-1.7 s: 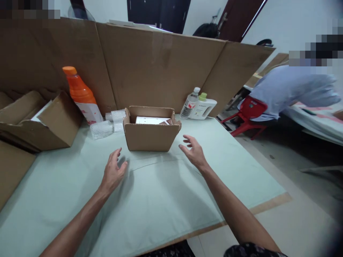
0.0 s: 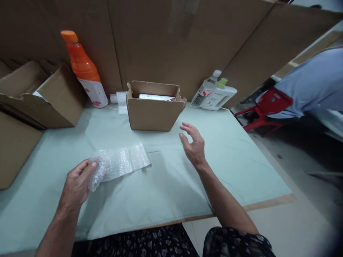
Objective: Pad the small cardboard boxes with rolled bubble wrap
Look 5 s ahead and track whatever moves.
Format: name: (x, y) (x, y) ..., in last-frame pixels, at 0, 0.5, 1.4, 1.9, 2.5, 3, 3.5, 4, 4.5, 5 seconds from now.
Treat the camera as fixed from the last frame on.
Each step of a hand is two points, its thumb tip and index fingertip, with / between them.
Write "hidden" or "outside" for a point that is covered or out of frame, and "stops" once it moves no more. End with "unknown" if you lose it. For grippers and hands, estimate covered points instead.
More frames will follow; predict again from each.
long bubble wrap strip: (118, 164) (105, 170) (111, 170) (127, 174) (146, 192) (145, 170) (144, 169) (147, 171) (148, 173) (141, 182)
left hand: (98, 162)/(97, 161) (81, 177)/(80, 176) (75, 189)/(65, 181) (89, 157)/(93, 147) (122, 190)/(140, 182) (136, 186)/(133, 171) (135, 197)/(137, 183) (136, 188)/(136, 177) (138, 181)/(139, 171) (135, 189)/(128, 174)
right hand: (180, 134)/(178, 127) (132, 164)/(129, 160) (144, 153)/(143, 141) (158, 190)/(158, 184) (154, 223)/(156, 234) (163, 208)/(158, 199) (151, 194)/(147, 192) (151, 198)/(148, 191) (152, 193)/(150, 185) (147, 190)/(143, 183)

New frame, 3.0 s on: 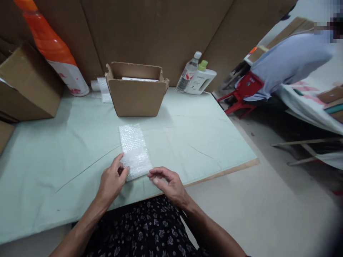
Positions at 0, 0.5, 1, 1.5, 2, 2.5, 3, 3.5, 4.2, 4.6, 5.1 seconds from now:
small open cardboard box with white carton inside: (137, 91) (137, 91) (137, 91) (137, 91) (137, 91) (137, 91) (137, 91) (137, 91) (135, 98) (130, 107) (125, 106)
long bubble wrap strip: (135, 151) (135, 150) (138, 152) (139, 154) (133, 163) (133, 169) (138, 164) (149, 149) (176, 104) (115, 82) (104, 101)
left hand: (128, 165)/(124, 154) (128, 175)/(128, 162) (128, 167)/(127, 158) (130, 161)/(130, 153) (127, 167)/(119, 157) (131, 168)/(125, 154) (134, 169)/(131, 152) (130, 130)/(131, 116) (119, 108)/(124, 107) (106, 117)/(110, 112) (99, 120)/(96, 106)
right hand: (153, 178)/(148, 172) (143, 171)/(139, 170) (143, 174)/(140, 169) (144, 170)/(141, 163) (138, 168)/(135, 163) (139, 168)/(141, 148) (143, 166)/(141, 148) (157, 148)/(155, 145) (186, 100)/(186, 96) (121, 74)/(120, 70) (102, 100)/(104, 99)

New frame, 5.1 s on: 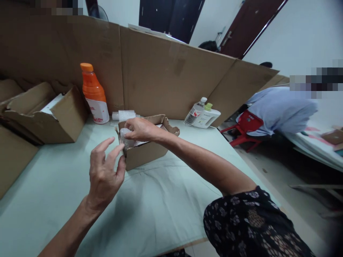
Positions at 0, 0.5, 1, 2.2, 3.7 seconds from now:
small open cardboard box with white carton inside: (147, 145) (146, 144) (144, 143) (130, 153) outside
long bubble wrap strip: (125, 136) (122, 137) (125, 140) (107, 163) hidden
left hand: (122, 156)/(123, 144) (125, 155)/(120, 142) (123, 159)/(118, 148) (112, 195)/(102, 180) (44, 202)/(14, 199)
right hand: (125, 135)/(125, 134) (120, 137)/(123, 136) (158, 123)/(154, 121) (158, 151)/(158, 139) (60, 180)/(55, 164)

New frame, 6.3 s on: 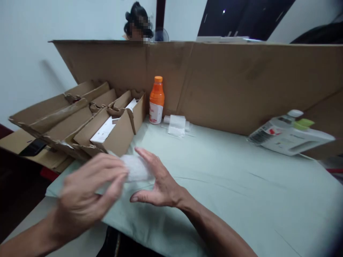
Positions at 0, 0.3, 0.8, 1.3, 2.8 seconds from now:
bubble wrap piece: (136, 168) (169, 147) (191, 129) (191, 129) hidden
bubble wrap strip with curled end: hidden (67, 128) (84, 122) (135, 119) hidden
left hand: (122, 175)/(133, 176) (101, 144)/(108, 137) (86, 131)/(86, 132) (125, 123)/(128, 125) (92, 129)/(95, 131)
right hand: (129, 193)/(134, 149) (164, 149)/(162, 143) (173, 146)/(174, 140) (139, 135)/(141, 113) (113, 104)/(120, 105)

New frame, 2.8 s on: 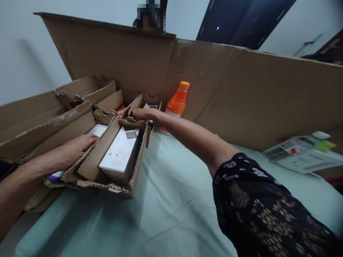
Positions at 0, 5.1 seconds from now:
right hand: (122, 110)/(132, 113) (183, 143)/(182, 136)

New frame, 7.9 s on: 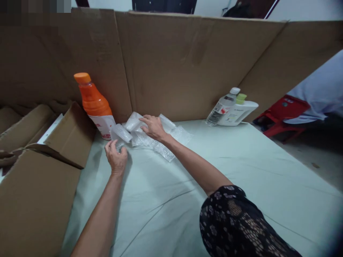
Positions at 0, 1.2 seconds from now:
left hand: (121, 147)/(118, 139) outside
right hand: (143, 127)/(139, 119) (164, 161)/(161, 153)

